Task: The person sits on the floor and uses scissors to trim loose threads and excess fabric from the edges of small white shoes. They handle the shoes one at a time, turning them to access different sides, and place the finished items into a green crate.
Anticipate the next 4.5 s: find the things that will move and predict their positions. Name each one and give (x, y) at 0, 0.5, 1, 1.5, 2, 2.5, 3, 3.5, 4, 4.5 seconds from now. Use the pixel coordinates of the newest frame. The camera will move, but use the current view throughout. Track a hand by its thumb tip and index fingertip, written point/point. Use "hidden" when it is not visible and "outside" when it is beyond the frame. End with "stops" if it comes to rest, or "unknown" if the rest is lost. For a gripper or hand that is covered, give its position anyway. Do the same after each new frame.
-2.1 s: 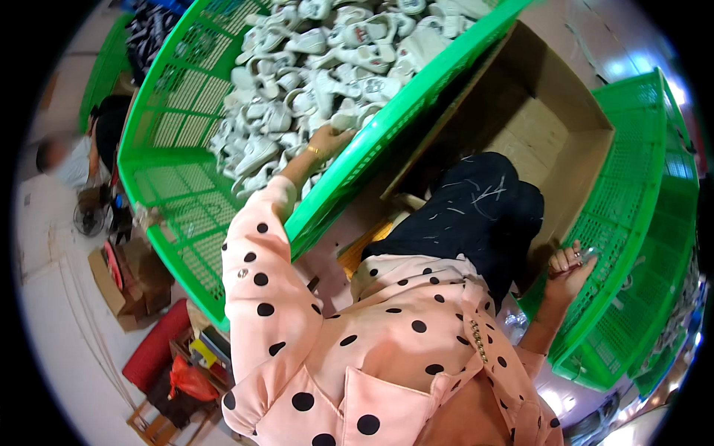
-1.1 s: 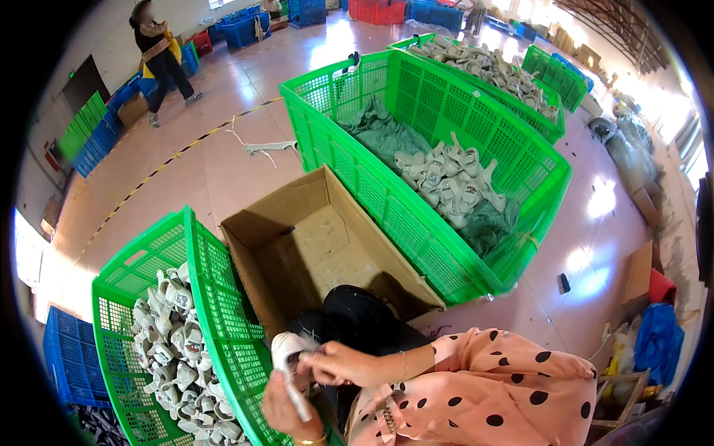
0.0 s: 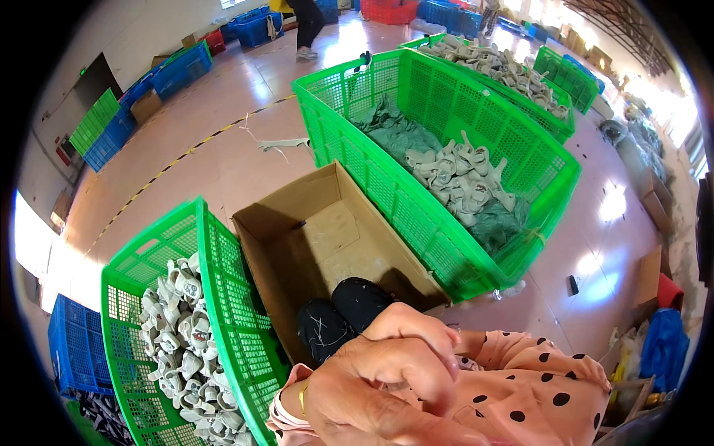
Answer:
small white shoe: hidden (383, 319) (395, 351) (398, 346) (395, 345) (388, 350) (382, 353) (385, 349) (388, 348) (390, 347)
small thread scissors: hidden (399, 294) (414, 333) (414, 331) (408, 335) (400, 345) (400, 346) (425, 310) (392, 337) (381, 328)
left hand: (444, 444)/(441, 444) (312, 312)/(325, 328) (388, 356)/(377, 342) (370, 339)/(369, 336) (382, 347)/(372, 344) (371, 350)/(367, 355) (362, 360)/(360, 351) (366, 345)/(362, 343) (368, 342)/(365, 340) (359, 337)/(358, 336)
right hand: (376, 350)/(376, 356) (387, 311)/(391, 318) (401, 346)/(401, 352) (401, 342)/(398, 346) (395, 345)/(392, 348) (390, 355)/(386, 354) (390, 356)/(384, 355) (420, 303)/(422, 314) (390, 342)/(404, 327) (387, 336)/(399, 323)

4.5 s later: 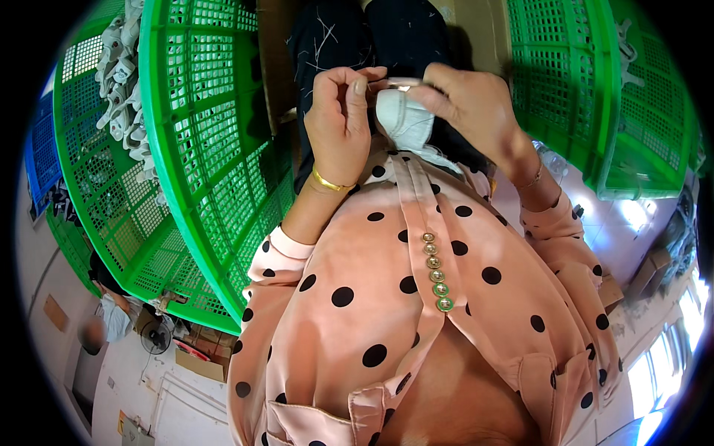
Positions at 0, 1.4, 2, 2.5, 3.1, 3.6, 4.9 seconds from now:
small white shoe: (405, 120) (432, 113) (414, 147) (441, 114) (433, 118) (416, 152) (452, 128)
small thread scissors: (406, 83) (427, 76) (427, 103) (457, 73) (451, 75) (420, 118) hidden
left hand: (363, 79)/(363, 78) (403, 98)/(399, 104) (405, 122)/(398, 100) (418, 103)/(413, 96) (410, 103)/(408, 98) (390, 144)/(387, 147) (419, 106)/(417, 105)
right hand: (409, 101)/(437, 92) (414, 91)/(420, 81) (414, 88)/(432, 93) (432, 82)/(436, 83) (425, 85)/(434, 89) (404, 126)/(422, 126) (443, 96)/(452, 93)

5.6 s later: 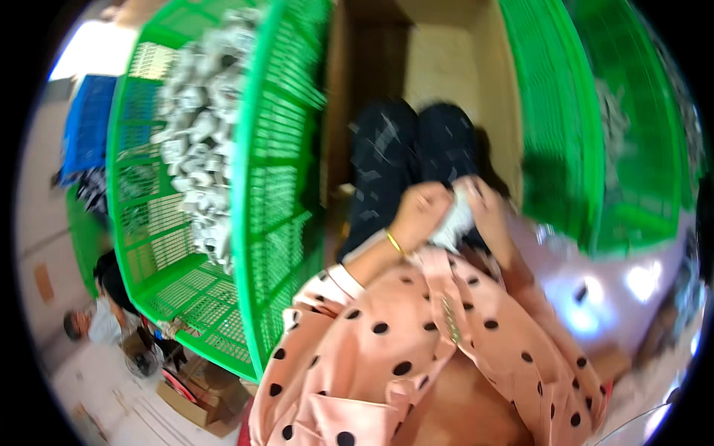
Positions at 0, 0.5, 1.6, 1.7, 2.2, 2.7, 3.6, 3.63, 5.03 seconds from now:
small white shoe: (454, 219) (465, 274) (451, 269) (451, 270) (452, 272) (451, 273) (445, 270) stops
small thread scissors: hidden (483, 260) (471, 229) (469, 230) (476, 246) (456, 279) (453, 286) (453, 286) (450, 271)
left hand: (449, 200)/(443, 213) (464, 242)/(456, 262) (436, 291)/(442, 272) (438, 289)/(441, 274) (437, 271)/(434, 272) (437, 271)/(435, 270) (424, 282)/(431, 276) (424, 282)/(430, 276) (427, 276)/(422, 274)
right hand: (465, 191)/(460, 187) (477, 266)/(499, 264) (469, 234)/(475, 243) (466, 236)/(472, 246) (469, 256)/(481, 258) (452, 289)/(480, 282) (443, 291)/(452, 290) (443, 292)/(454, 290) (446, 283)/(468, 277)

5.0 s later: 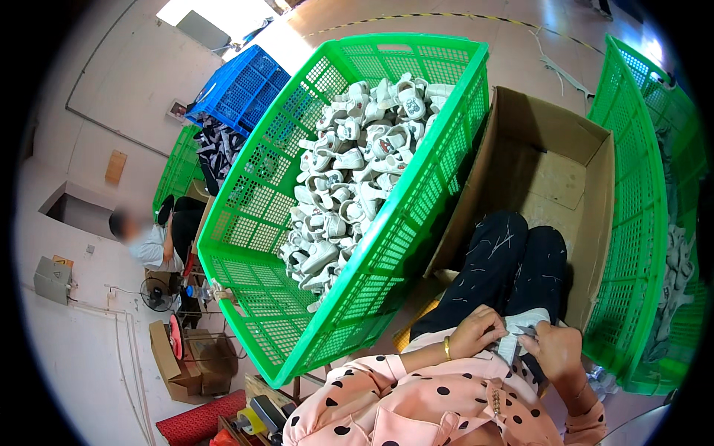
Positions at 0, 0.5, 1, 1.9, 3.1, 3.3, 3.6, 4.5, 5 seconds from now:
small white shoe: (518, 331) (517, 335) (521, 336) (513, 345) (514, 364) (516, 365) (514, 368) (506, 367) (514, 368)
small thread scissors: (529, 331) (523, 336) (526, 339) (528, 339) (529, 335) (530, 337) (528, 337) (526, 357) (536, 347)
left hand: (504, 334)/(500, 331) (501, 329)/(495, 329) (502, 328)/(495, 331) (492, 328)/(495, 329) (503, 355)/(503, 348) (504, 363)/(507, 354) (506, 359)/(505, 355) (494, 345)/(498, 349) (485, 353)/(511, 325)
right hand: (521, 342)/(544, 342) (516, 346)/(541, 342) (522, 348)/(550, 344) (520, 350)/(547, 345) (521, 341)/(537, 344) (521, 343)/(538, 345) (519, 343)/(536, 345) (523, 378)/(545, 365) (529, 355)/(544, 359)

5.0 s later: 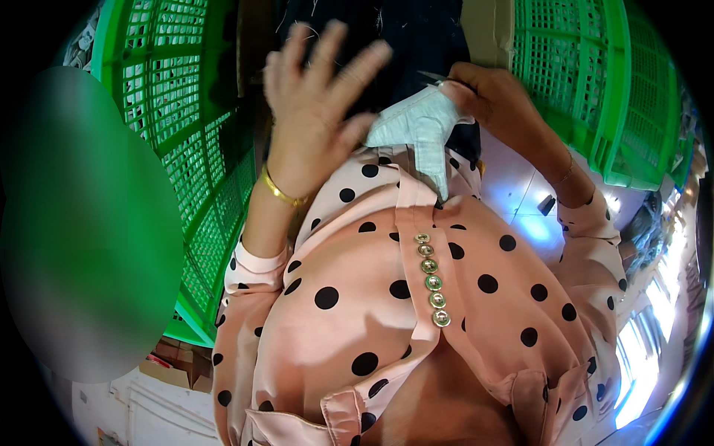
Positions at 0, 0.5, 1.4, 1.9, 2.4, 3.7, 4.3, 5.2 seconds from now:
small white shoe: (422, 118) (437, 112) (444, 169) (403, 124) (398, 110) (411, 145) (422, 131) (417, 119)
small thread scissors: (441, 80) hidden hidden (434, 85) (428, 61) (431, 101) (440, 70) (438, 63)
left hand: (366, 113)/(385, 55) (401, 121)/(415, 100) (433, 138)/(435, 140) (398, 90)/(402, 97) (378, 62)/(385, 58) (402, 114)/(410, 109) (411, 108)/(409, 95) (399, 95)/(403, 77)
right hand: (437, 92)/(460, 96) (463, 60)/(458, 71) (476, 122)/(490, 104) (426, 99)/(457, 91) (413, 69)/(450, 55) (425, 110)/(459, 108) (424, 78)/(422, 89) (418, 67)/(405, 73)

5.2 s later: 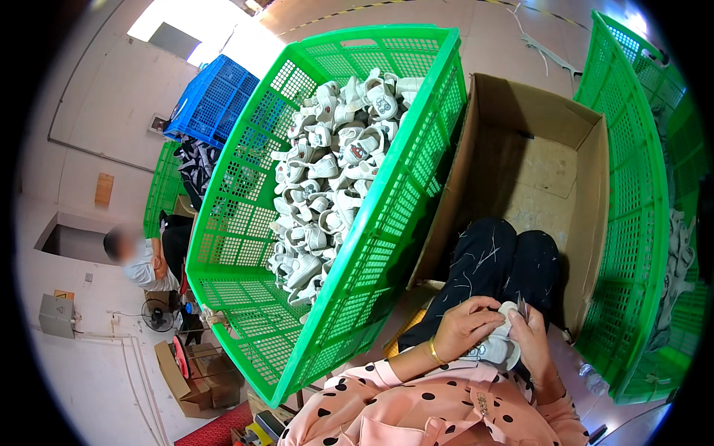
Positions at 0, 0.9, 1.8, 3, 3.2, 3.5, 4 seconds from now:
left hand: (495, 326)/(500, 316) (496, 324)/(496, 315) (485, 310)/(479, 309) (482, 310)/(480, 307) (487, 315)/(488, 306) (493, 326)/(494, 318) (492, 323)/(494, 319)
right hand: (511, 311)/(504, 313) (505, 315)/(508, 327) (504, 314)/(505, 323) stops

